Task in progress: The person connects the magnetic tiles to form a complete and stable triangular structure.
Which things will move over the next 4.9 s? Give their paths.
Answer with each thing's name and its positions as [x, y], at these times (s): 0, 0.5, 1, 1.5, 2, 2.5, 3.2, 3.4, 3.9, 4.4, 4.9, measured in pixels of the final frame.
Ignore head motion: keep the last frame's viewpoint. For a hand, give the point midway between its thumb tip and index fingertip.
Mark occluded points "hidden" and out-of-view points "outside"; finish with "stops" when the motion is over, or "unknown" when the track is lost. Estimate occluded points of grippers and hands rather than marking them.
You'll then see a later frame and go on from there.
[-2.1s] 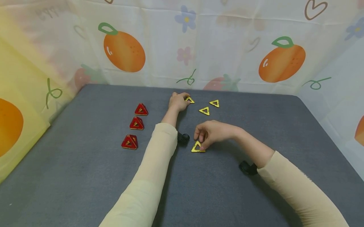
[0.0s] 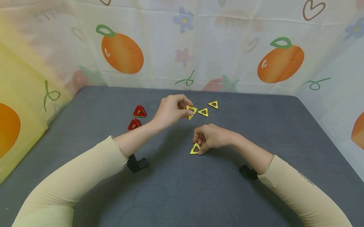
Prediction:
yellow and red triangular magnetic tile: [191, 112] [187, 142] [191, 146] stops
left hand: [189, 110] [186, 139] [190, 145] [191, 146] stops
right hand: [193, 148] [193, 149] [194, 148] [194, 147] [194, 147] [195, 143] [206, 110] [204, 110] [203, 111] [202, 112] [205, 113]

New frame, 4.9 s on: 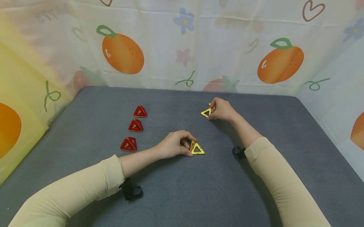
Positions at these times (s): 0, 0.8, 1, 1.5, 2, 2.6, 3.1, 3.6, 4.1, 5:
yellow and red triangular magnetic tile: [206, 113] [206, 124] [204, 131] [204, 144] [202, 145] stops
right hand: [205, 113] [203, 120] [202, 127] [202, 139] [200, 142] [196, 145] [196, 145] [195, 146] [195, 146] [198, 139]

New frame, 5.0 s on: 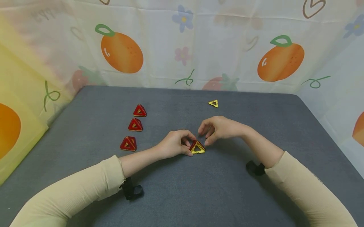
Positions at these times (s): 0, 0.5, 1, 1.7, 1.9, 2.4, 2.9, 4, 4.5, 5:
yellow and red triangular magnetic tile: [214, 103] [214, 103] [214, 103] [214, 104] [214, 103] [214, 103] [216, 103] [212, 108] [205, 117] [199, 140]
right hand: [198, 138] [210, 105] [216, 98] [213, 101] [213, 101] [213, 103] [214, 101] [210, 106] [203, 114] [198, 136]

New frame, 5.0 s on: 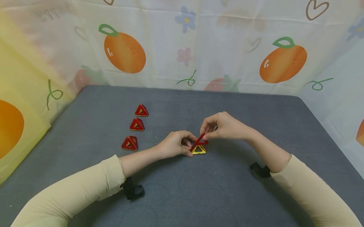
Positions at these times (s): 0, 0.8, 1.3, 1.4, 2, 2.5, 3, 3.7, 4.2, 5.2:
yellow and red triangular magnetic tile: [199, 151] [199, 151] [200, 151] [200, 152] [199, 153] [197, 151] [186, 150] [156, 158] [124, 163] [118, 171]
yellow and red triangular magnetic tile: [194, 147] [194, 147] [196, 148] [196, 148] [196, 149] [194, 148] [183, 146] [153, 153] [121, 158] [115, 167]
yellow and red triangular magnetic tile: [202, 147] [202, 147] [202, 147] [202, 147] [201, 148] [199, 147] [188, 146] [158, 153] [126, 157] [121, 166]
yellow and red triangular magnetic tile: [201, 141] [198, 148] [199, 149] [199, 149] [198, 150] [196, 149] [185, 148] [155, 155] [123, 160] [117, 169]
left hand: [192, 148] [192, 148] [192, 148] [193, 148] [193, 148] [191, 146] [180, 145] [149, 153] [117, 159] [108, 166]
right hand: [200, 137] [197, 145] [199, 147] [198, 147] [199, 148] [197, 150] [188, 150] [157, 158] [127, 163] [119, 170]

